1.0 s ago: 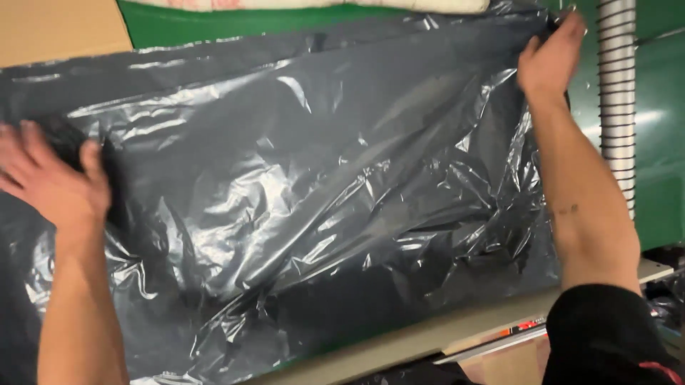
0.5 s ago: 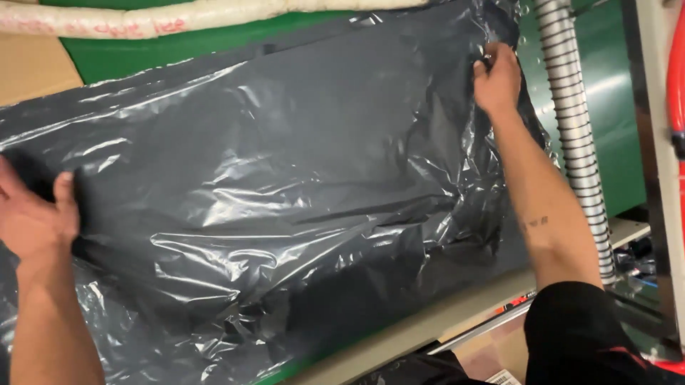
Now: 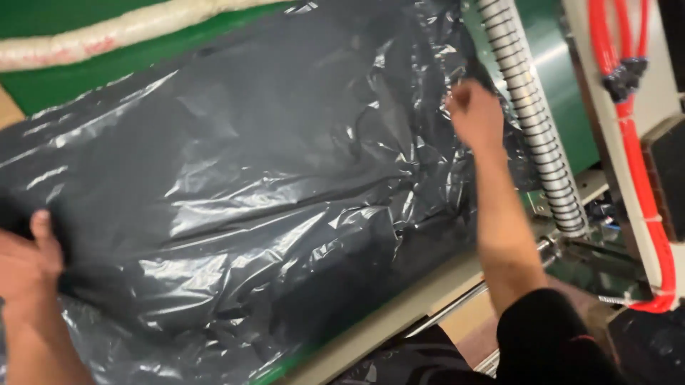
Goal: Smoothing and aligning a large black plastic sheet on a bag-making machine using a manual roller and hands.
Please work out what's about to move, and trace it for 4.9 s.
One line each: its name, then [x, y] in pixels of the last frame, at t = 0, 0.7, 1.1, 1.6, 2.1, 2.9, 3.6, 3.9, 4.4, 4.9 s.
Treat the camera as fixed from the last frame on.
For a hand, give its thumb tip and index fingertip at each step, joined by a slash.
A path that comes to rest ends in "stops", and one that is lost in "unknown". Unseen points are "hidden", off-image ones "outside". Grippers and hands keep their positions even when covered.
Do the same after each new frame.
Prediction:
large black plastic sheet: [219, 198] [217, 218] [203, 228] [208, 236] [225, 222] [263, 172] [270, 161] [271, 167] [273, 161] [275, 160]
right hand: [450, 99]/[454, 93] [488, 180]/[497, 174] [513, 170]/[523, 172] [453, 171]/[469, 145] [472, 147]/[499, 129] [472, 152]/[500, 140] [483, 151]/[510, 140] [489, 148]/[519, 139] [486, 153]/[514, 147] [502, 159]/[523, 163]

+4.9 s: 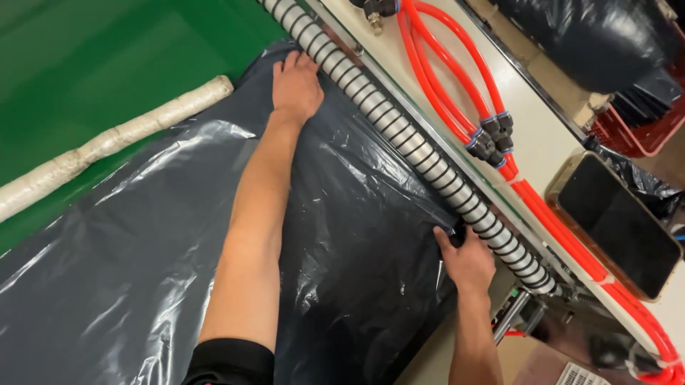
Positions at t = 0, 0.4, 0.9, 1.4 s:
large black plastic sheet: [182, 310] [188, 304] [151, 361] outside
left hand: [318, 79]/[314, 69] [330, 81]/[300, 47] [297, 177]/[295, 157] outside
right hand: [439, 230]/[467, 224] [437, 231]/[465, 231] [408, 225]/[429, 210] [345, 282]/[350, 243]

